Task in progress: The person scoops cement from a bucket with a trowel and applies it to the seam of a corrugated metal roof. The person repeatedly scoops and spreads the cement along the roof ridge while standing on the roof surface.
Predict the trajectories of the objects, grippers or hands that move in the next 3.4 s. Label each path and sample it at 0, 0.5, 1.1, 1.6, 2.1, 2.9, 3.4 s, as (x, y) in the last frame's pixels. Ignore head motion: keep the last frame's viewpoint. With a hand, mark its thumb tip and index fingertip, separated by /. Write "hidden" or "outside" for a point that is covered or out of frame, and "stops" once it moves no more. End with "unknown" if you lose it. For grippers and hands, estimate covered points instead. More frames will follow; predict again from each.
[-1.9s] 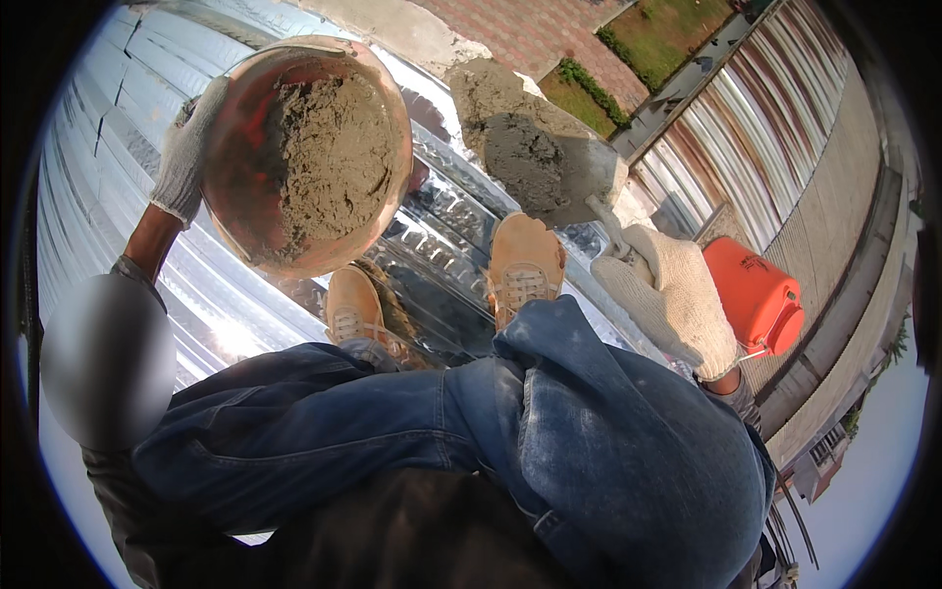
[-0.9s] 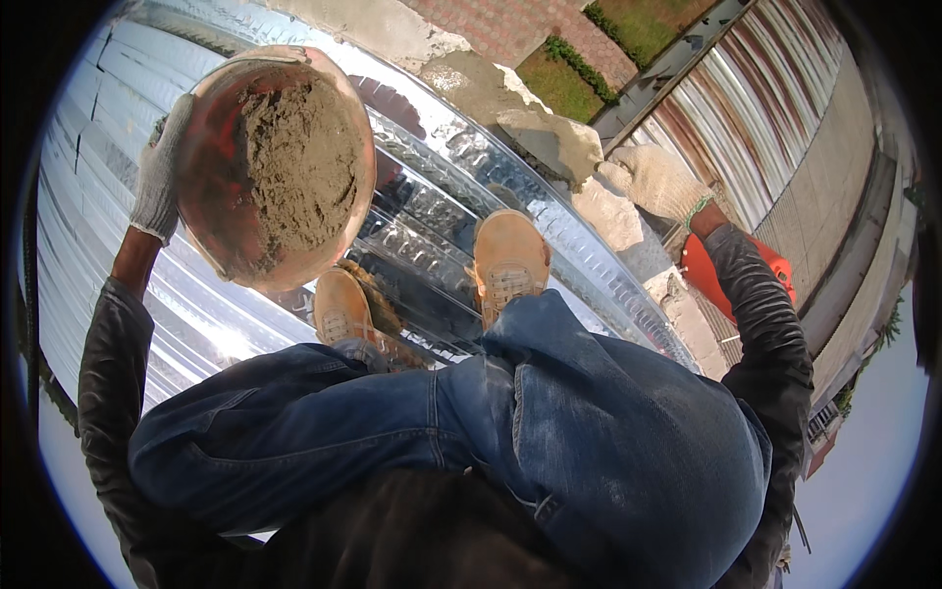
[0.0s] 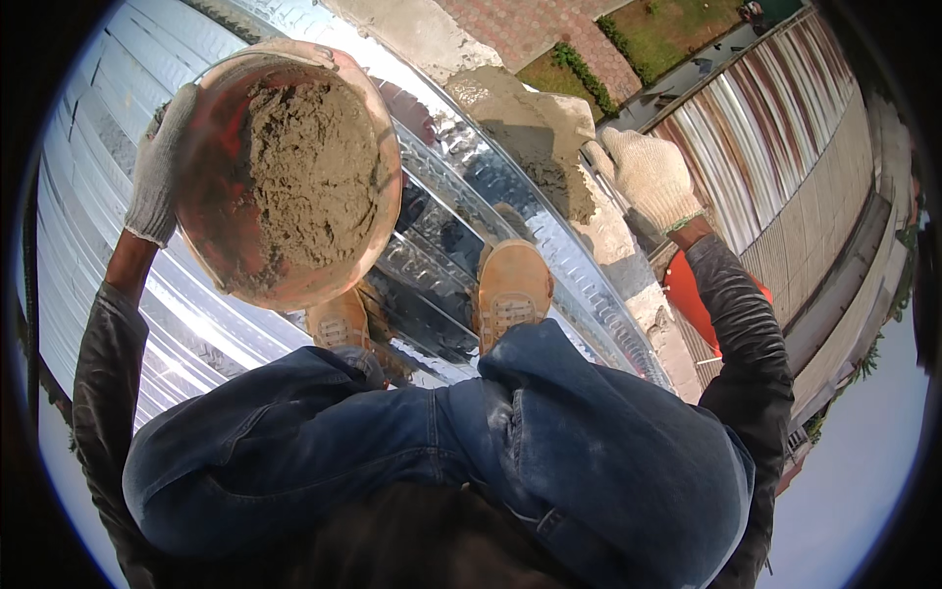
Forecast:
orange cement bucket: (287, 174) (289, 174) (312, 171) (354, 199) (369, 175) (303, 173) (298, 181)
metal trowel: (551, 121) (510, 111) (619, 207) (472, 192) (401, 278) (522, 53) (473, 64)
left hand: (193, 118)/(202, 96) (182, 128)/(187, 106) (192, 107)/(202, 96) (295, 109)/(294, 96) (266, 81)/(276, 74) (182, 133)/(197, 130) (181, 138)/(194, 135)
right hand: (590, 149)/(612, 152) (553, 140)/(578, 142) (636, 269)/(650, 270) (580, 284)/(592, 252) (489, 340)/(501, 318) (520, 163)/(538, 146) (524, 76)/(566, 89)

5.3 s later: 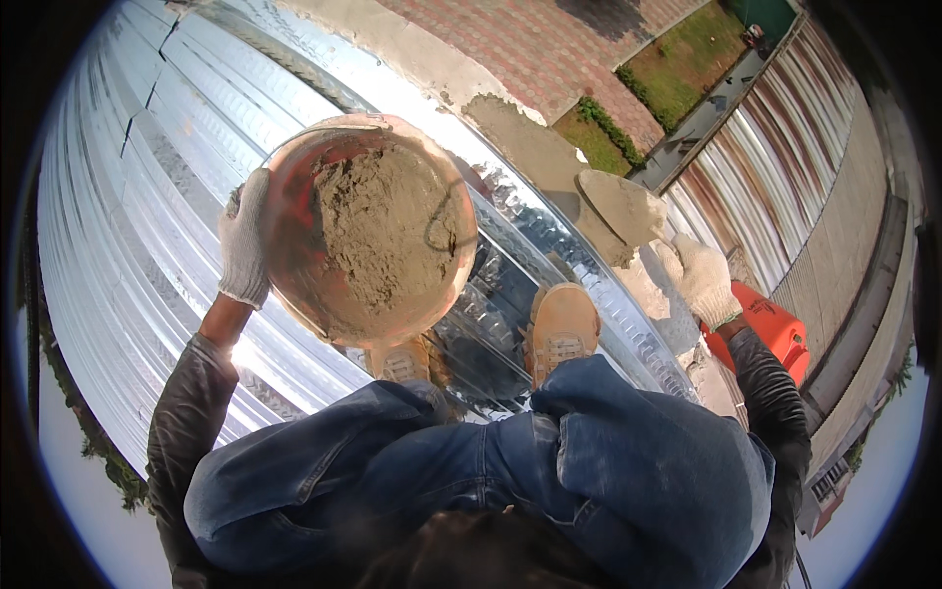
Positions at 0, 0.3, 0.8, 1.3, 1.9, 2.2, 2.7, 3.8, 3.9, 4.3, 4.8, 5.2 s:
orange cement bucket: (368, 230) (373, 225) (375, 228) (359, 228) (359, 222) (358, 220) (351, 221) (365, 223) (352, 223) (359, 219) (352, 216) (423, 226)
metal trowel: (624, 211) (544, 100) (523, 118) (601, 134) (562, 144) (578, 147) (565, 114) (645, 265) (623, 222) (452, 137) (485, 162) (525, 221)
left hand: (257, 177)/(266, 175) (260, 173)/(274, 172) (259, 178)/(271, 175) (251, 185)/(263, 178) (252, 174)/(267, 172) (258, 176)/(268, 173) (249, 176)/(259, 170) (253, 176)/(268, 171) (246, 180)/(262, 175) (253, 173)/(264, 170) (250, 180)/(262, 171) (344, 132)/(344, 140)
right hand: (657, 251)/(671, 250) (590, 144)/(616, 149) (571, 145)/(594, 146) (634, 208)/(641, 213) (579, 221)/(588, 205) (626, 223)/(632, 213) (618, 178)/(621, 167) (674, 290)/(690, 293) (653, 263)/(670, 263) (477, 181)/(480, 203) (521, 239)/(531, 218) (626, 296)/(620, 255)

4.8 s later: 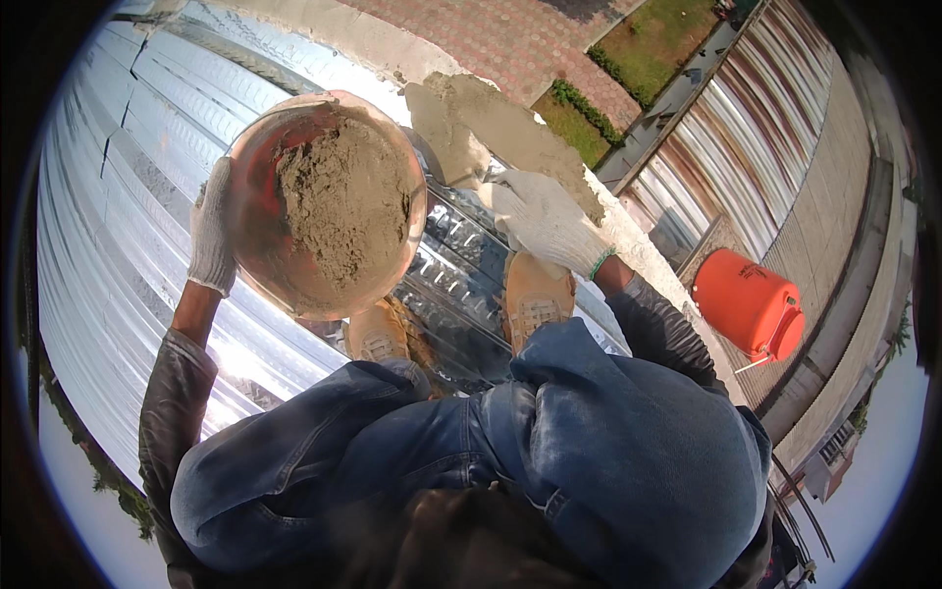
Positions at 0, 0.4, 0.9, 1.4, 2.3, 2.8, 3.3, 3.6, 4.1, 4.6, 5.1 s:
orange cement bucket: (325, 205) (384, 197) (388, 211) (395, 222) (400, 188) (404, 231) (396, 229) (404, 238) (395, 238) (404, 227) (407, 233)
metal trowel: (447, 137) (484, 183) (445, 215) (446, 247) (435, 239) (501, 209) (444, 258) (413, 272) (469, 212) (449, 230) (421, 266)
left hand: (226, 176)/(237, 168) (301, 112)/(306, 124) (327, 104)/(327, 120) (331, 104)/(344, 126) (283, 94)/(302, 100) (304, 161)/(310, 148) (273, 190)/(276, 172) (310, 218)/(301, 182) (302, 209)/(288, 178) (296, 197)/(285, 171) (301, 204)/(283, 173)
right hand: (489, 209)/(499, 189) (596, 250)/(584, 207) (518, 243)/(513, 211) (534, 298)/(530, 262) (565, 240)/(554, 207) (557, 293)/(561, 262) (575, 259)/(549, 229) (507, 323)/(519, 292) (557, 256)/(567, 217) (521, 297)/(519, 266) (522, 312)/(515, 279)

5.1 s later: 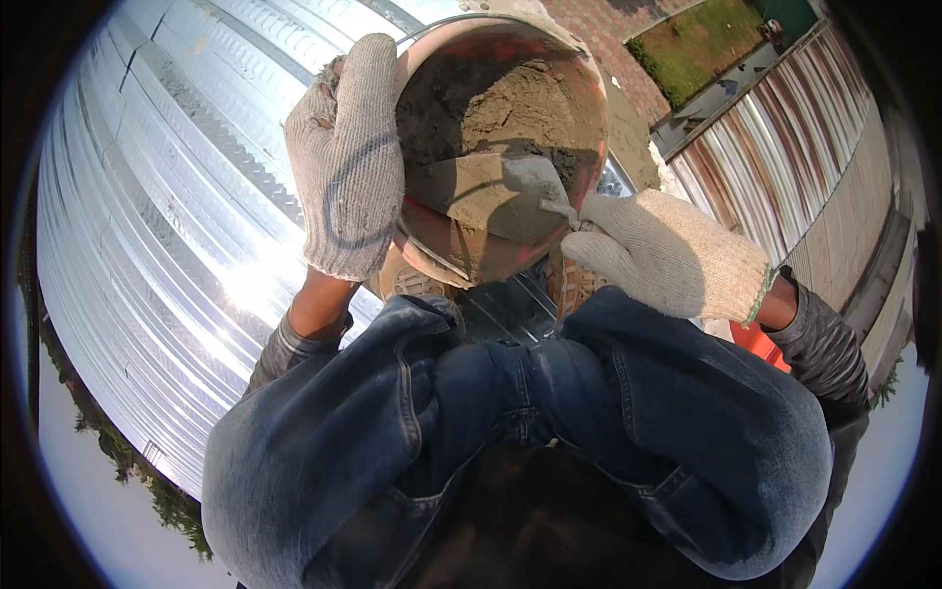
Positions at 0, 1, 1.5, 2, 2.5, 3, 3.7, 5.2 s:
orange cement bucket: (496, 149) (499, 147) (503, 148) (510, 149) (455, 121) (376, 106) stops
metal trowel: (493, 193) (518, 181) (502, 195) (554, 175) (507, 216) (700, 232) (677, 246) (704, 225)
left hand: (381, 94)/(361, 60) (383, 76)/(368, 56) (392, 85)/(377, 60) (402, 81)/(385, 57) (362, 3)/(365, 13) (312, 6)/(323, 19) (310, 7)/(324, 18) (306, 14)/(322, 20)
right hand: (598, 257)/(591, 223) (620, 269)/(603, 227) (612, 278)/(595, 233) (613, 244)/(624, 217) (607, 287)/(603, 269) (705, 313)/(718, 312) (705, 277)/(716, 272) (713, 279)/(712, 283)

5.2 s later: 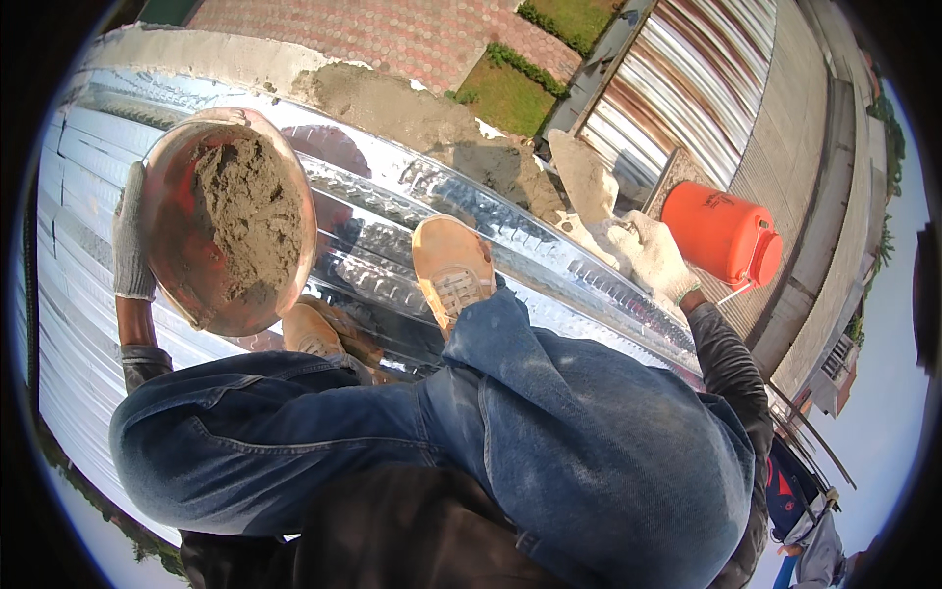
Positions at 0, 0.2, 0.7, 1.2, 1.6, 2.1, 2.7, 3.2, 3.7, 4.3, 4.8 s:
orange cement bucket: (227, 221) (235, 232) (250, 243) (242, 267) (262, 236) (287, 214) (275, 206) (296, 201) (272, 175) (245, 173) (253, 181)
metal trowel: (584, 178) (541, 131) (612, 72) (589, 209) (558, 151) (509, 143) (454, 202) (357, 256) (337, 265) (563, 177) (541, 169)
left hand: (139, 177)/(157, 167) (124, 198)/(139, 185) (145, 209)/(159, 205) (138, 227)/(148, 230) (160, 188)/(158, 188) (203, 135)/(208, 145) (227, 112)/(246, 84) (267, 132)/(294, 88) (205, 89)/(221, 54) (180, 97)/(193, 81) (185, 101)/(199, 85)
right hand: (613, 232)/(619, 234) (584, 186)/(578, 201) (626, 179)/(629, 182) (565, 266)/(552, 280) (566, 220)/(576, 205) (536, 202)/(541, 186) (550, 278)/(550, 246) (417, 310)/(428, 287) (452, 339)/(453, 305) (578, 246)/(598, 243) (580, 195)/(598, 185)

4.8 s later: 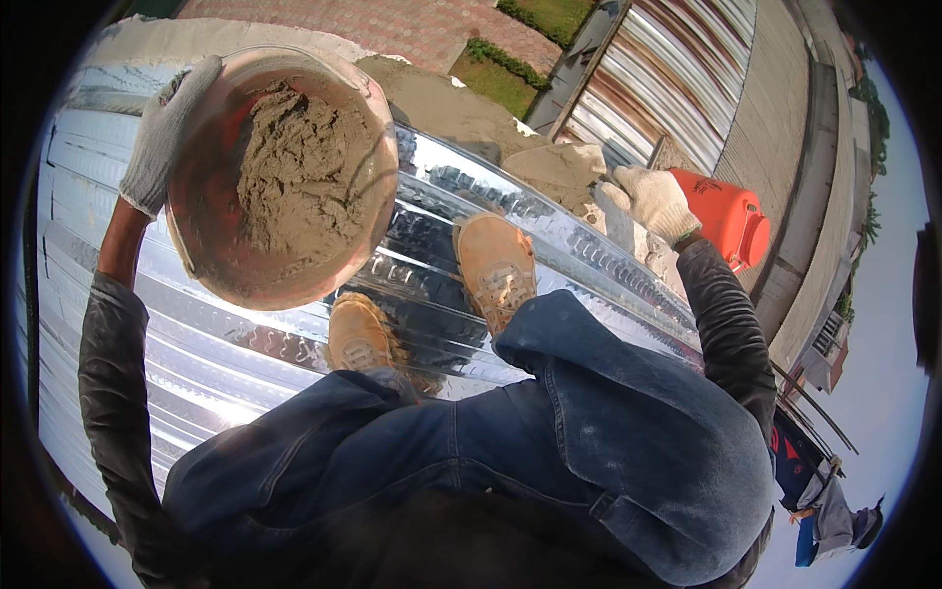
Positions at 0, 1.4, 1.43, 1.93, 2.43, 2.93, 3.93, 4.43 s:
orange cement bucket: (281, 177) (273, 196) (275, 195) (270, 189) stops
metal trowel: (567, 165) (477, 104) (494, 104) (567, 158) (559, 173) (557, 147) (543, 177) (545, 179)
left hand: (206, 88)/(219, 72) (190, 99)/(204, 94) (192, 98)/(205, 92) (195, 93)/(207, 90) (192, 92)/(206, 91) (195, 85)/(209, 93) (194, 87)/(207, 88) (189, 99)/(200, 87)
right hand: (605, 189)/(619, 179) (538, 131)/(560, 127) (550, 136)/(573, 135) (600, 200)/(617, 206) (586, 215)/(601, 213) (585, 206)/(596, 196) (565, 249)/(572, 237) (564, 259)/(570, 239)

